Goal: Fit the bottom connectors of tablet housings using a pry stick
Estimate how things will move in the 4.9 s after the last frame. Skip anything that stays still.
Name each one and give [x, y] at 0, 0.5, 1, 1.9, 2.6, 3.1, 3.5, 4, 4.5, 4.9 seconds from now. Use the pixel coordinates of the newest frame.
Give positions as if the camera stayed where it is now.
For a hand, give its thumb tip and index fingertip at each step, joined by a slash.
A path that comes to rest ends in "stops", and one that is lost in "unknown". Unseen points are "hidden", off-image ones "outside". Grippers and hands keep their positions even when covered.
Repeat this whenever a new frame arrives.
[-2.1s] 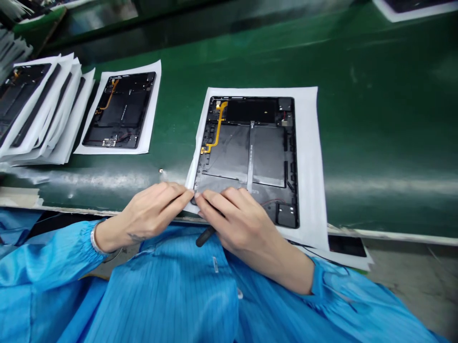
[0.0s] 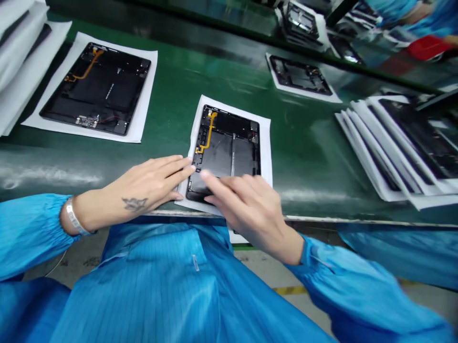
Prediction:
black pry stick: hidden [242, 255] [252, 249] [238, 207] [253, 236] [297, 220] [448, 122] hidden hidden hidden
black tablet housing on white sheet: [227, 157] [228, 159] [228, 159] [229, 156] [229, 156] [235, 157] [127, 84] [99, 83] stops
black tablet housing on white sheet: [301, 76] [301, 76] [301, 76] [301, 76] [301, 76] [301, 76] [301, 76] [274, 49] [258, 45] [227, 154]
left hand: [183, 194]/[192, 169] [176, 194]/[193, 188] [185, 198]/[198, 190] [182, 196]/[195, 191] [196, 198]/[206, 191] [219, 129]/[212, 132] [104, 40]/[77, 51] [78, 28]/outside [141, 90]/[157, 70] [192, 169]/[194, 173]
right hand: [216, 194]/[208, 177] [205, 225]/[204, 208] [226, 218]/[223, 209] [214, 198]/[207, 200] [227, 215]/[218, 213] [261, 203]/[248, 203] [396, 106]/[361, 86] [237, 44]/[244, 38] [228, 55]/[233, 48] [254, 200]/[255, 209]

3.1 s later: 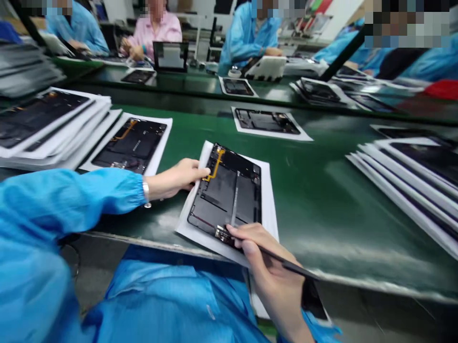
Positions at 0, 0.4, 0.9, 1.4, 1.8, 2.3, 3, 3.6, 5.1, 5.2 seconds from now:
black pry stick: [276, 257] [364, 174] hidden hidden hidden [247, 270] [209, 247] [203, 264] hidden [214, 232]
black tablet housing on white sheet: [230, 195] [148, 141] [131, 140] stops
black tablet housing on white sheet: [267, 121] [267, 121] [261, 112] [246, 111] [223, 193] [226, 199] [227, 200] [228, 199] [223, 197] [222, 197]
left hand: [212, 171]/[208, 174] [137, 122]/[122, 127] [125, 118]/[125, 96] [154, 147]/[165, 135] [185, 202]/[190, 207] [191, 222]/[188, 227] [193, 220]/[196, 218] [186, 225]/[187, 227] [183, 232]/[193, 215] [184, 232]/[195, 212]
right hand: [244, 238]/[230, 236] [324, 161]/[297, 147] [230, 112]/[236, 108] [223, 119]/[227, 114] [250, 239]/[254, 251] [246, 250]/[246, 261] [203, 228]/[197, 236] [203, 238]/[193, 230] [218, 233]/[198, 217] [217, 235]/[192, 224]

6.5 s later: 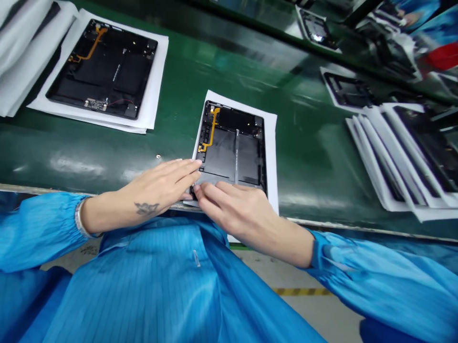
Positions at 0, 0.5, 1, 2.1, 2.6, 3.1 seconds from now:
black pry stick: hidden hidden [244, 257] [248, 205] [245, 207] [274, 223]
left hand: [190, 194]/[199, 173] [183, 193]/[194, 169] [183, 198]/[198, 191] [201, 201]/[205, 191] [187, 199]/[198, 193] [201, 199]/[204, 194]
right hand: [206, 199]/[206, 203] [228, 193]/[221, 175] [210, 226]/[209, 212] [218, 197]/[210, 199] [220, 198]/[213, 201] [241, 207]/[235, 208]

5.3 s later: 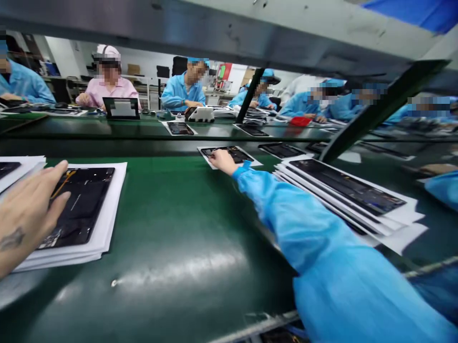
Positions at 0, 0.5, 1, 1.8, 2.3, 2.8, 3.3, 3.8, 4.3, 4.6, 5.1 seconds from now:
black pry stick: hidden hidden hidden outside [175, 340] outside outside outside [182, 323] [183, 321] hidden
black tablet housing on white sheet: [229, 155] [222, 153] [189, 250] [190, 263] [191, 262] [191, 262] [191, 260] [189, 263] [186, 258] [186, 258] [183, 254]
right hand: [205, 161]/[209, 156] [192, 159]/[194, 153] [213, 321]/[213, 336] [179, 324]/[166, 326] [170, 311]/[160, 325] [166, 324]/[157, 316] [167, 336]/[151, 321] outside/[149, 319] [181, 324]/[155, 315] [176, 324]/[158, 316] [163, 336]/[159, 326]

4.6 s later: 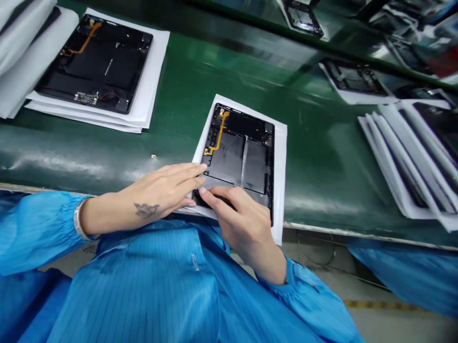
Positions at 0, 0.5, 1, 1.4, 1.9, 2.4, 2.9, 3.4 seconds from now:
black pry stick: [225, 200] hidden hidden hidden [250, 263] [246, 258] [270, 236] [247, 218]
left hand: [193, 199]/[206, 179] [193, 199]/[206, 178] [196, 199]/[203, 179] [189, 200]/[203, 171] [184, 201]/[202, 193] [185, 200]/[203, 191] [197, 204]/[212, 195] [202, 208]/[205, 195]
right hand: [216, 200]/[202, 191] [209, 203]/[201, 197] [205, 205]/[206, 207] [221, 199]/[210, 182] [215, 230]/[216, 217] [218, 223]/[218, 213] [237, 216]/[232, 208] [219, 206]/[211, 206]

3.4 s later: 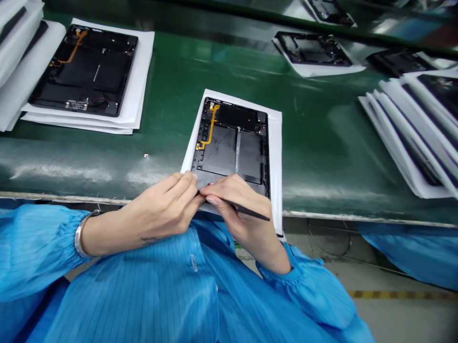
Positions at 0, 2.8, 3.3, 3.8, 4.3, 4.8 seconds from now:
black pry stick: [236, 207] hidden hidden hidden hidden [257, 225]
black tablet housing on white sheet: [232, 152] [97, 68] stops
black tablet housing on white sheet: [313, 50] [293, 35] [277, 41] [258, 45] [226, 149] [228, 153]
right hand: [209, 198]/[201, 198] [256, 34]/[264, 25] [255, 55]/[260, 48] [246, 55]/[250, 44] [242, 203]/[239, 215] [246, 210]/[236, 213]

